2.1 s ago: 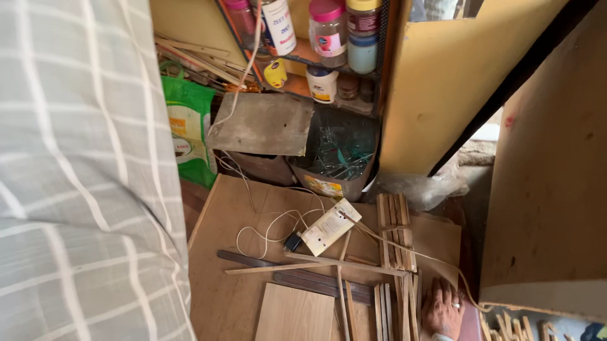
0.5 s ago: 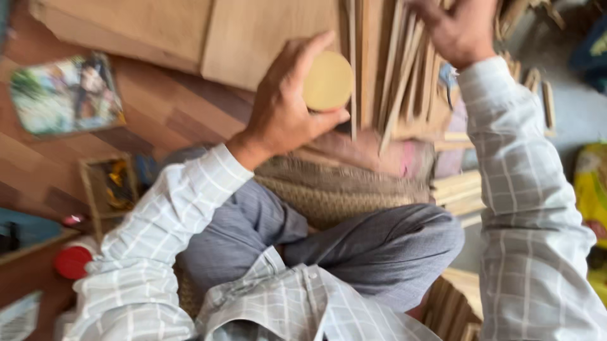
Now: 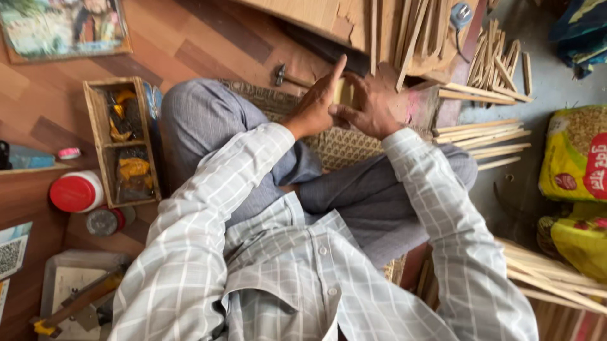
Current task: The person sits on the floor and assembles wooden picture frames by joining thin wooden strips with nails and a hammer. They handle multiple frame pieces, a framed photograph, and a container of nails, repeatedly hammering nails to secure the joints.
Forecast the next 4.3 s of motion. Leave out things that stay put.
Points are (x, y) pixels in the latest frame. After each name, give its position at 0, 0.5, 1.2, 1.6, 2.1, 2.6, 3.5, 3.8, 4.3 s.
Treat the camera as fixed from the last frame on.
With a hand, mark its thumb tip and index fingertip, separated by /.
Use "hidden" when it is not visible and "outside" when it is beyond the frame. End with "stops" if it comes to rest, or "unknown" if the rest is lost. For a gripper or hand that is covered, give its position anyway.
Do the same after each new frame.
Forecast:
clear plastic jar of metal hangers: (340, 93) (355, 71) (322, 52) (323, 54) (329, 61) (316, 42) (324, 38) (314, 37) (350, 34)
red jar lid with tan top: (348, 93) (397, 71) (355, 92) (316, 137) (316, 137) (316, 137) (360, 43) (334, 23) (376, 13)
left hand: (349, 118)/(342, 52) (349, 80)/(343, 54) (295, 17)/(314, 24) (293, 14)/(322, 21) (307, 23)/(327, 36) (276, 23)/(303, 26) (283, 12)/(310, 19) (282, 12)/(305, 16) (325, 30)/(330, 21)
right hand: (329, 108)/(346, 71) (385, 61)/(385, 65) (327, 112)/(346, 76) (349, 88)/(353, 76) (342, 54)/(339, 49) (369, 69)/(367, 67) (346, 72)/(383, 13) (329, 45)/outside (374, 36)/(383, 8)

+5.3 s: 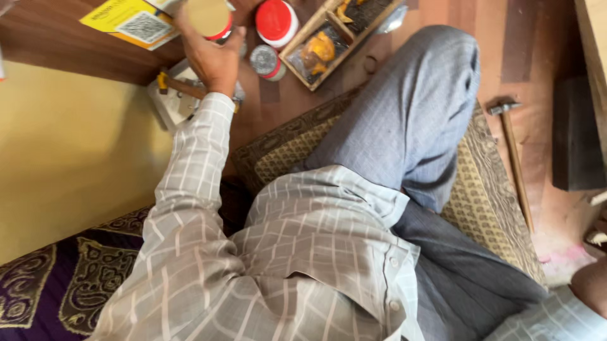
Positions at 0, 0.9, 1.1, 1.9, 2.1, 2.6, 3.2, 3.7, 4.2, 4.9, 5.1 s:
clear plastic jar of metal hangers: (216, 32) (236, 47) stops
red jar lid with tan top: (208, 16) (220, 38) stops
small metal picture hanger: hidden outside outside (587, 152) (599, 139) (604, 142) (576, 143) (581, 142) stops
left hand: (243, 22)/outside outside/(598, 29) outside/(599, 43) (599, 121)/(605, 115) outside outside (578, 131)/(583, 132) (578, 132)/(585, 132) (580, 129)/(589, 137) (576, 133)/(583, 136) (583, 131)/(590, 133)

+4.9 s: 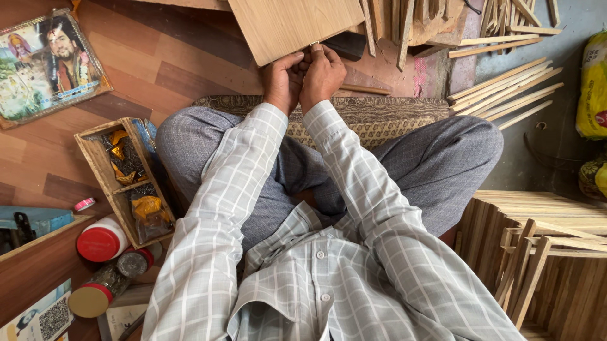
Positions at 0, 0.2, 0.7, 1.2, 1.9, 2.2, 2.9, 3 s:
wooden picture frame with backing board: (296, 23) (296, 23) (280, 2) outside (256, 5) (256, 5) hidden hidden
small hammer with wooden handle: (347, 87) (347, 87) (317, 85) (303, 86) (307, 143) (295, 133) (307, 125) (309, 125)
small metal picture hanger: (314, 45) (314, 44) (296, 19) (282, 0) (270, 3) (270, 3) hidden hidden
left hand: (303, 46)/(307, 40) (301, 43)/(306, 38) outside/(274, 3) outside/(270, 3) (276, 46)/(261, 29) (117, 151)/(117, 150) (153, 195)/(153, 183) (155, 198)/(153, 186)
right hand: (319, 34)/(311, 34) (317, 34)/(308, 36) (329, 67)/(328, 65) (314, 82)/(311, 73) (320, 131)/(313, 120) (319, 126)/(315, 121) stops

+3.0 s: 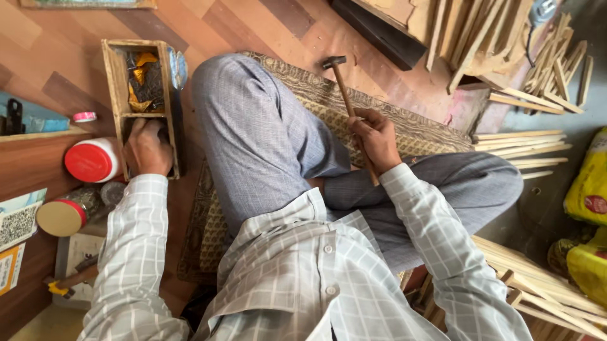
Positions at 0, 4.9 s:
small hammer with wooden handle: (352, 116) (437, 28)
right hand: (352, 120)/(350, 113) (410, 71)/(408, 75)

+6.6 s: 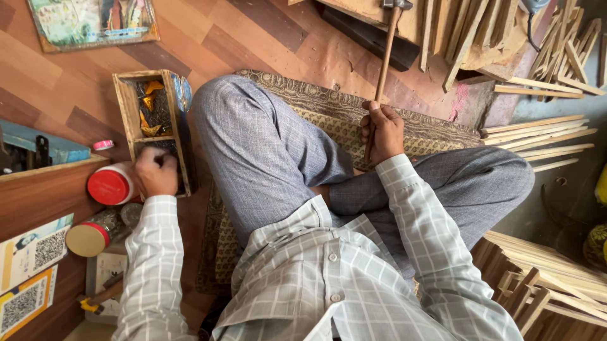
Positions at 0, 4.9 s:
small hammer with wooden handle: (382, 76) (442, 17)
left hand: (167, 154)/(165, 152) outside
right hand: (374, 103)/(364, 105) (407, 71)/(418, 53)

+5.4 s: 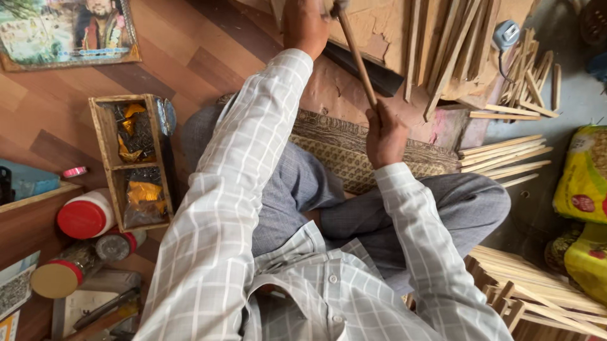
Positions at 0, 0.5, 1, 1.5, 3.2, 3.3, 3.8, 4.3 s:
wooden picture frame with backing board: (285, 11) (314, 10) outside (416, 11) outside outside outside outside
small hammer with wooden handle: (359, 64) (376, 75) (338, 142) (341, 148) (341, 148) (341, 148) (341, 160) (338, 160)
left hand: (327, 7)/outside (330, 15)/(329, 6) (339, 7)/(345, 5) outside outside outside (356, 91)/(355, 82) (391, 91)/(389, 92)
right hand: (381, 103)/(386, 90) (371, 126)/(368, 120) (342, 156)/(344, 154) (448, 126)/(428, 136) (398, 138)/(390, 131) (389, 138)/(385, 134) (408, 116)/(412, 111) (432, 94)/(447, 83)

